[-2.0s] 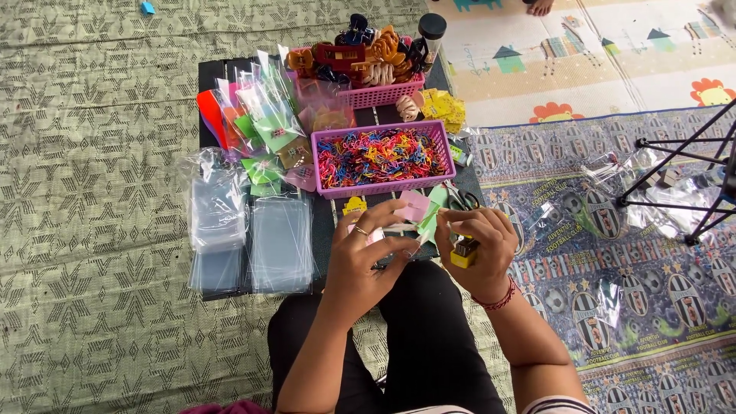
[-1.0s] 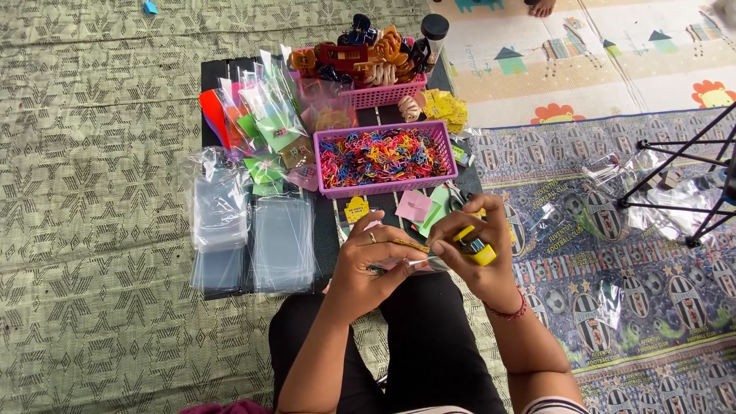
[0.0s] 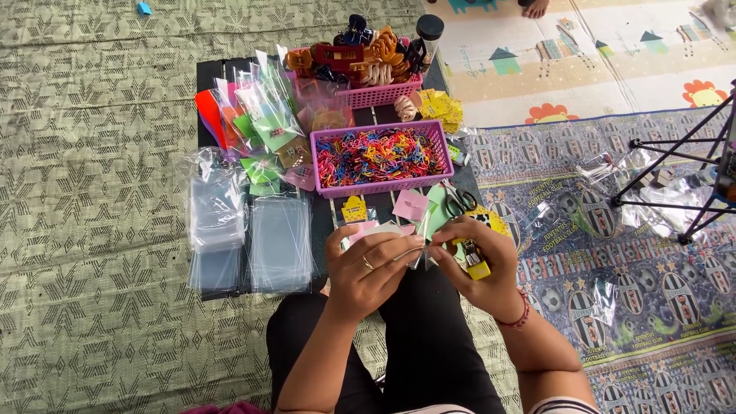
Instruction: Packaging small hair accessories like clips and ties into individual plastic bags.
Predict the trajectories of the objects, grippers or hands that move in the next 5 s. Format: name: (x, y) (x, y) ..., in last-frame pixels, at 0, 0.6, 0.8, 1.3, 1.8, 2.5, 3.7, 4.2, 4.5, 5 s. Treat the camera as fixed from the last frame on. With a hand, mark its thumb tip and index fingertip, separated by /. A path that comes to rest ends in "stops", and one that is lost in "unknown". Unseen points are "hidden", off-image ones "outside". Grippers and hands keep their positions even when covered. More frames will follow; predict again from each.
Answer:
small yellow stapler: (474, 260) (457, 257) (454, 256) (458, 251) (457, 253) (460, 253) (457, 255) (473, 259) (471, 262) (465, 267)
clear bag with pink card: (393, 239) (392, 236) (392, 236) (396, 240) (396, 239) (397, 240) (405, 249) (410, 254) (411, 261) (412, 264)
right hand: (435, 249)/(436, 236) (429, 248)/(432, 244) (430, 250)/(431, 242) (435, 244)/(434, 240) (435, 244)/(434, 240) (434, 247)/(435, 242) (437, 257)/(437, 246) (441, 250)/(431, 240) (435, 255)/(431, 250) (429, 256)/(431, 251)

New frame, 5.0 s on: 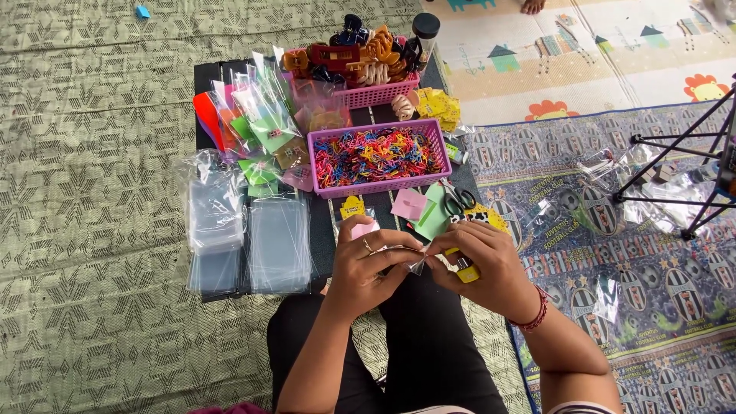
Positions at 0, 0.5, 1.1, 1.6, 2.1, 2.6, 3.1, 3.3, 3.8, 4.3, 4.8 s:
small yellow stapler: (462, 266) (461, 265) (474, 263) (455, 269) (442, 276) (433, 291) (459, 257) (463, 244) (426, 211) (408, 217) (390, 204)
clear bag with pink card: (409, 263) (411, 269) (411, 294) (402, 285) (401, 289) (393, 294) (389, 268) (387, 252) (381, 244) (359, 232) (355, 232)
yellow header tag: hidden hidden hidden hidden (390, 244) (386, 243) (383, 241) (379, 228) (380, 216) (353, 190) (353, 198)
left hand: (415, 257)/(421, 262) (417, 266)/(422, 271) (412, 289)/(407, 286) (397, 266)/(391, 260) (401, 273)/(396, 265) (398, 276)/(394, 270) (385, 255)/(383, 250) (387, 242)/(385, 235) (378, 240)/(377, 233) (353, 217)/(352, 212) (347, 216)/(346, 212)
right hand: (426, 255)/(427, 250) (429, 268)/(430, 259) (443, 279)/(442, 277) (417, 255)/(412, 250) (410, 259)/(410, 258) (403, 261)/(412, 266) (435, 240)/(440, 242) (428, 233)/(424, 232) (396, 209)/(397, 207) (376, 190)/(365, 189) (366, 202)/(362, 189)

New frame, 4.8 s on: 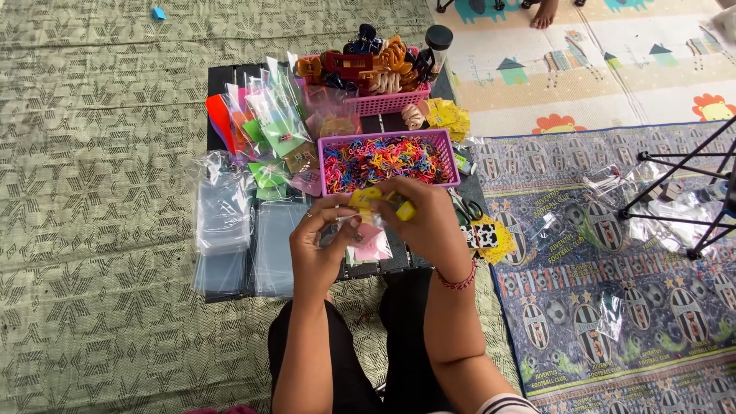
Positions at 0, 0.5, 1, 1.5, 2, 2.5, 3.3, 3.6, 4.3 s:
small yellow stapler: (403, 208) (406, 205) (398, 205) (398, 202) (422, 195) (405, 199) (379, 206) (380, 208) (426, 182)
clear bag with pink card: (367, 235) (361, 232) (360, 233) (360, 231) (353, 228) (355, 224) (364, 226) (362, 222) (369, 246)
left hand: (360, 219)/(358, 214) (357, 213)/(354, 208) (354, 215)/(352, 205) (346, 206)/(346, 199) (345, 207)/(337, 197) (350, 207)/(340, 199) (355, 211)/(347, 204) (352, 211)/(346, 204) (363, 228)/(360, 212)
right hand: (379, 206)/(375, 193) (379, 203)/(377, 194) (374, 210)/(372, 197) (376, 204)/(373, 191) (399, 172)/(389, 170) (380, 182)/(361, 203) (393, 177)/(370, 197) (392, 178)/(361, 191) (470, 169)/(409, 170)

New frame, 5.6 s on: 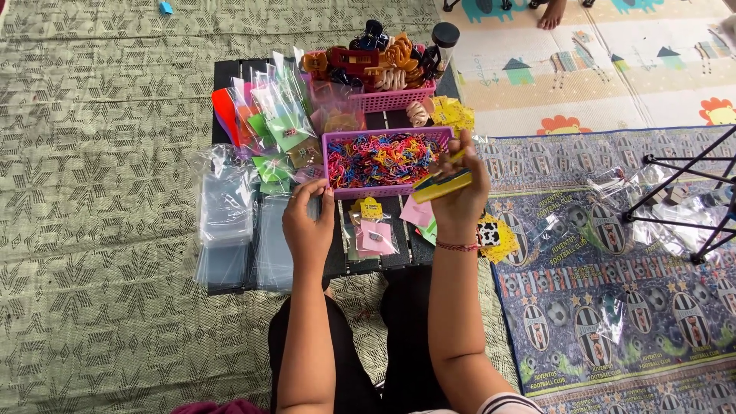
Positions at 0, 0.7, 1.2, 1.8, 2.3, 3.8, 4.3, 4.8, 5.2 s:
small yellow stapler: (443, 184) (465, 175) (506, 191) (527, 199) (499, 107) (414, 150) (370, 173) (380, 183) (392, 173)
yellow header tag: hidden hidden hidden hidden hidden (373, 160) (331, 176) (346, 170) (348, 176)
left hand: (329, 190)/(329, 183) (317, 190)/(320, 182) (310, 145)/(304, 134) (321, 137)/(313, 117) (316, 149)/(305, 128) (373, 195)/(352, 157) (331, 191)/(329, 171) (350, 190)/(341, 170) (339, 188)/(334, 172)
right hand: (470, 149)/(465, 132) (484, 169)/(488, 146) (548, 178)/(550, 150) (557, 180)/(566, 164) (479, 93)/(478, 93) (380, 163)/(382, 156) (337, 185)/(336, 158) (355, 184)/(356, 170) (362, 178)/(363, 154)

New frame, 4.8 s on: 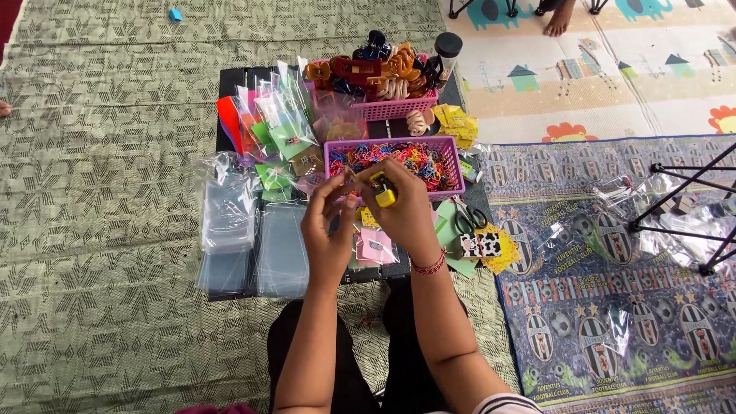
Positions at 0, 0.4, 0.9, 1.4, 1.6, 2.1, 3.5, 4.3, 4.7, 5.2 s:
small yellow stapler: (383, 191) (395, 181) (434, 166) (446, 163) (444, 163) (424, 161) (416, 190) (410, 185) (415, 188) (418, 194)
yellow header tag: (350, 178) (352, 184) (396, 155) (412, 151) (410, 153) stops
clear bag with gold card: (307, 162) (307, 162) (312, 151) (316, 142) (335, 121) (342, 187) (366, 217) (360, 221) (362, 222) (366, 226)
left hand: (353, 198)/(345, 178) (343, 195)/(338, 179) (324, 154)/(313, 138) (324, 133)/(322, 129) (320, 111)/(322, 112) (322, 166)/(322, 157) (333, 208)/(348, 181) (346, 196)/(349, 189) (346, 198)/(349, 189) (333, 210)/(344, 182)
right hand: (359, 191)/(360, 178) (366, 186)/(367, 162) (400, 162)/(404, 152) (416, 158)/(422, 149) (416, 157)/(420, 149) (407, 156)/(416, 139) (387, 189)/(387, 188) (375, 188)/(377, 181) (378, 189)/(378, 183) (384, 196)/(384, 196)

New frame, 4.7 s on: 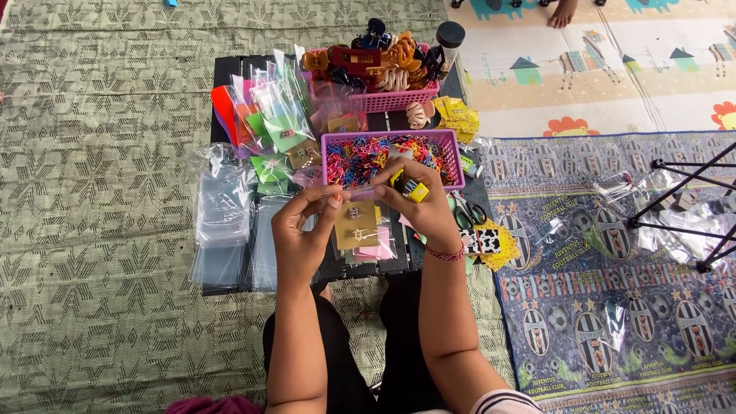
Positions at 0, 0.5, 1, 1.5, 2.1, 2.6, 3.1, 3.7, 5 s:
small yellow stapler: (411, 186) (413, 193) (415, 194) (426, 159) (401, 186) (398, 185) (401, 177) (422, 175) (402, 184)
yellow header tag: (400, 152) (400, 152) (400, 152) (402, 153) (362, 167) (357, 172) (374, 169) (379, 173) (369, 183)
clear bag with gold card: (355, 222) (359, 226) (356, 218) (345, 201) (368, 213) (364, 217) (367, 215) (362, 214) (359, 219)
left hand: (340, 197)/(343, 188) (325, 209)/(337, 180) (350, 200)/(349, 192) (332, 190)/(331, 186) (355, 202)/(356, 200) (354, 202)/(354, 197) (372, 211)/(373, 208) (362, 200)/(361, 196) (362, 200)/(359, 192)
right hand: (372, 187)/(373, 181) (378, 195)/(378, 194) (378, 189)/(375, 183) (413, 155)/(419, 142) (380, 168)/(376, 170) (383, 186)/(364, 173) (371, 185)/(378, 177) (390, 172)/(387, 165) (377, 193)/(375, 179)

